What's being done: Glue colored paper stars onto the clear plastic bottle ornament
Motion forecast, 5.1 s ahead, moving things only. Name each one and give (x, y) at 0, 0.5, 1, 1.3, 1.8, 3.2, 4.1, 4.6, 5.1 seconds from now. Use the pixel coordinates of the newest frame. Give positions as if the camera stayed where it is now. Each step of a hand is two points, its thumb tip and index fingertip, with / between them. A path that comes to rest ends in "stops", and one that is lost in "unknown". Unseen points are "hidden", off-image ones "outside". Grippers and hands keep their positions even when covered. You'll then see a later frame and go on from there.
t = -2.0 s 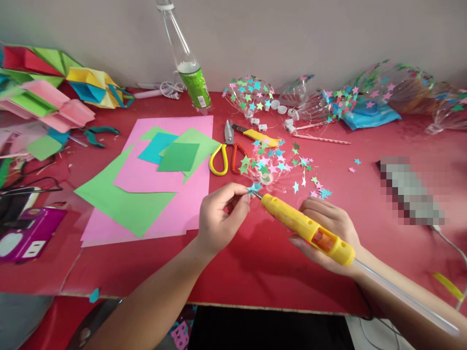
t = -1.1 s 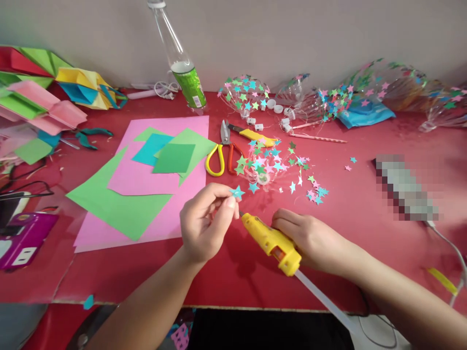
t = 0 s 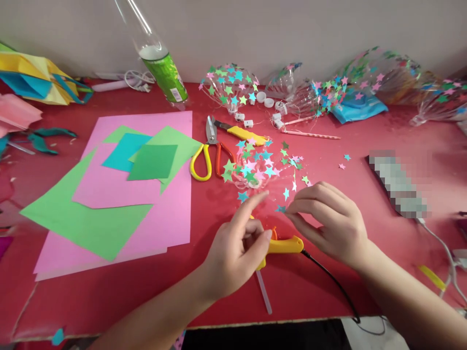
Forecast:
blue paper star: (281, 209) (277, 204) (277, 204) (276, 202) (272, 201) stops
pink paper star: hidden hidden hidden hidden hidden hidden hidden (297, 221) (253, 229)
left hand: (268, 231)/(267, 198) (269, 229)/(278, 205) (270, 229)/(278, 204) (271, 229)/(278, 203) (270, 226)/(274, 202) (215, 191)/(216, 186) (195, 178)/(209, 202) (251, 232)/(256, 235) (250, 231)/(253, 241)
right hand: (291, 212)/(287, 215) (287, 204)/(284, 208) (286, 203)/(282, 206) (286, 202)/(283, 205) (280, 202)/(277, 198) (322, 191)/(321, 191) (311, 190)/(312, 198) (302, 214)/(302, 216) (272, 249)/(268, 242)

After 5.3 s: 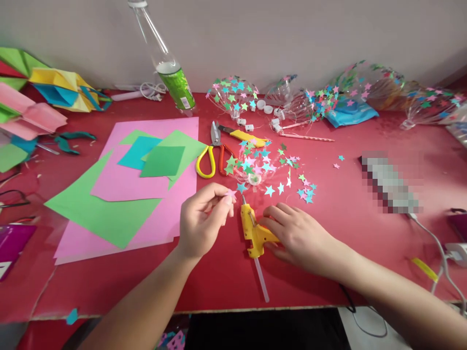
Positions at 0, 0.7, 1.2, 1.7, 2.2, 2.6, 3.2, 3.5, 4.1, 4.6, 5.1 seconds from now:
yellow hot glue gun: (258, 234) (279, 238) (287, 225) (288, 225) (288, 224) (288, 224) (288, 227) (260, 243) stops
pink paper star: (232, 195) (222, 182) (234, 189) (234, 188) (233, 188) (234, 188) (234, 192) (230, 197) (256, 212) (254, 211) (256, 196)
left hand: (229, 198)/(232, 204) (220, 185)/(224, 190) (234, 194)/(238, 200) (233, 193)/(236, 200) (233, 193)/(236, 200) (233, 193)/(237, 200) (229, 199)/(235, 204) (227, 200)/(232, 206) (256, 214)/(255, 224) (251, 212)/(249, 219) (250, 213)/(255, 187)
right hand: (271, 242)/(264, 228) (278, 236)/(269, 227) (272, 234)/(283, 232) (273, 231)/(286, 234) (273, 231)/(287, 235) (272, 231)/(286, 235) (277, 230)/(288, 235) (267, 242)/(264, 238) (275, 219)/(268, 219) (267, 212)/(261, 212) (264, 196)/(262, 198)

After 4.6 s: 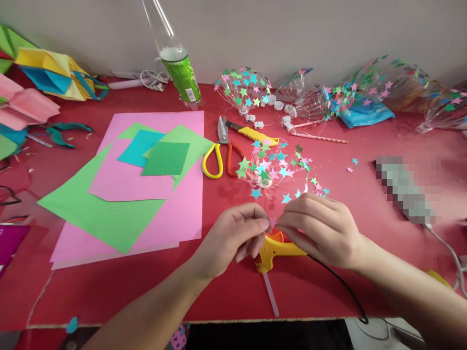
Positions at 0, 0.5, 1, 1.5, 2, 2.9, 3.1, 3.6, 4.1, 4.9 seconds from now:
pink paper star: (272, 222) (273, 204) (272, 200) (270, 201) (268, 198) (270, 197) (270, 197) (271, 197) (272, 191) hidden
left hand: (268, 223)/(266, 231) (264, 221)/(269, 193) (266, 221)/(272, 202) (270, 219)/(271, 206) (265, 203)/(267, 205) (269, 199)/(266, 203) (268, 198)/(267, 202) (269, 204)/(270, 206) (262, 205)/(267, 193) (246, 188)/(253, 181)
right hand: (287, 224)/(280, 224) (281, 204)/(279, 207) (280, 203)/(279, 206) (280, 198)/(280, 201) (277, 198)/(277, 201) (279, 200)/(278, 204) (282, 200)/(280, 206) (280, 200)/(277, 203) (286, 193)/(281, 193) (295, 194)/(291, 179)

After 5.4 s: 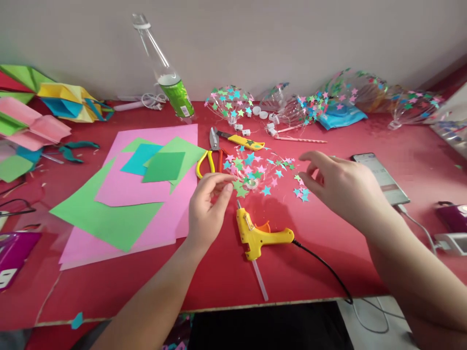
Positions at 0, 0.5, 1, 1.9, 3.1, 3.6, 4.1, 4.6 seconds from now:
yellow hot glue gun: (258, 237) (258, 237) (258, 237) (256, 237) (287, 231) stops
left hand: (232, 185)/(234, 179) (235, 200)/(233, 212) (262, 222)/(264, 221) (225, 196)/(228, 202) (232, 196)/(235, 204) (232, 198)/(234, 205) (232, 197)/(234, 204) (227, 206)/(236, 205)
right hand: (303, 175)/(300, 164) (301, 192)/(300, 195) (289, 202)/(290, 205) (268, 243)/(261, 229) (270, 236)/(279, 233) (273, 234)/(285, 237) (274, 234)/(288, 238) (275, 232)/(284, 235)

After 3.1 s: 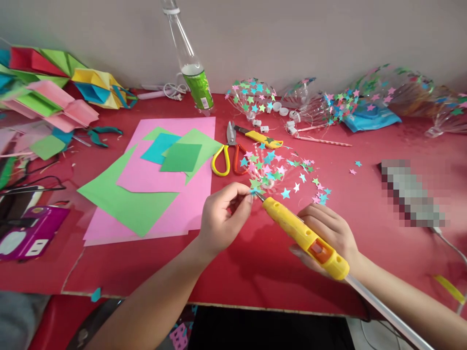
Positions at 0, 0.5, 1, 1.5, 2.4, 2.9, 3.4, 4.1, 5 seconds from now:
yellow hot glue gun: (308, 240) (309, 239) (310, 240) (307, 237) (274, 238) stops
blue paper star: (253, 193) (254, 193) (254, 194) (254, 198) (272, 214) (282, 197) (277, 195) stops
left hand: (251, 195)/(252, 203) (250, 197)/(252, 204) (250, 196)/(252, 204) (245, 205)/(255, 206) (270, 214)/(269, 222) (265, 210)/(270, 193) (268, 211)/(274, 194) (270, 210)/(273, 198) (271, 208)/(274, 198)
right hand: (288, 242)/(298, 240) (292, 240)/(304, 245) (292, 240)/(307, 247) (293, 239)/(302, 243) (288, 222)/(281, 219) (292, 200)/(288, 204) (285, 197)/(283, 199) (284, 195)/(284, 197) (280, 194)/(279, 192)

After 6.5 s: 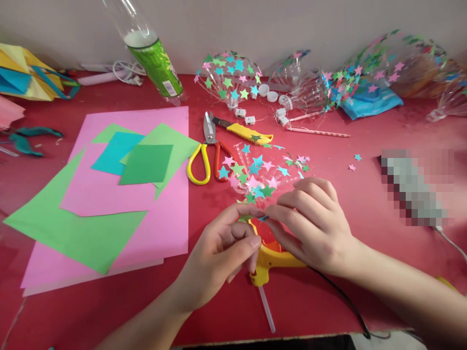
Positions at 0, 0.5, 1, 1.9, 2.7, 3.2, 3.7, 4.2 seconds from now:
left hand: (260, 231)/(261, 215) (261, 230)/(261, 211) (226, 220)/(231, 209) (250, 217)/(252, 205) (245, 214)/(245, 214) (237, 214)/(237, 222) (238, 219)/(242, 215) (211, 203)/(209, 204)
right hand: (272, 219)/(270, 216) (273, 218)/(271, 214) (295, 201)/(292, 200) (262, 225)/(265, 211) (267, 225)/(262, 213) (268, 227)/(264, 217) (309, 214)/(300, 209) (328, 179)/(316, 172)

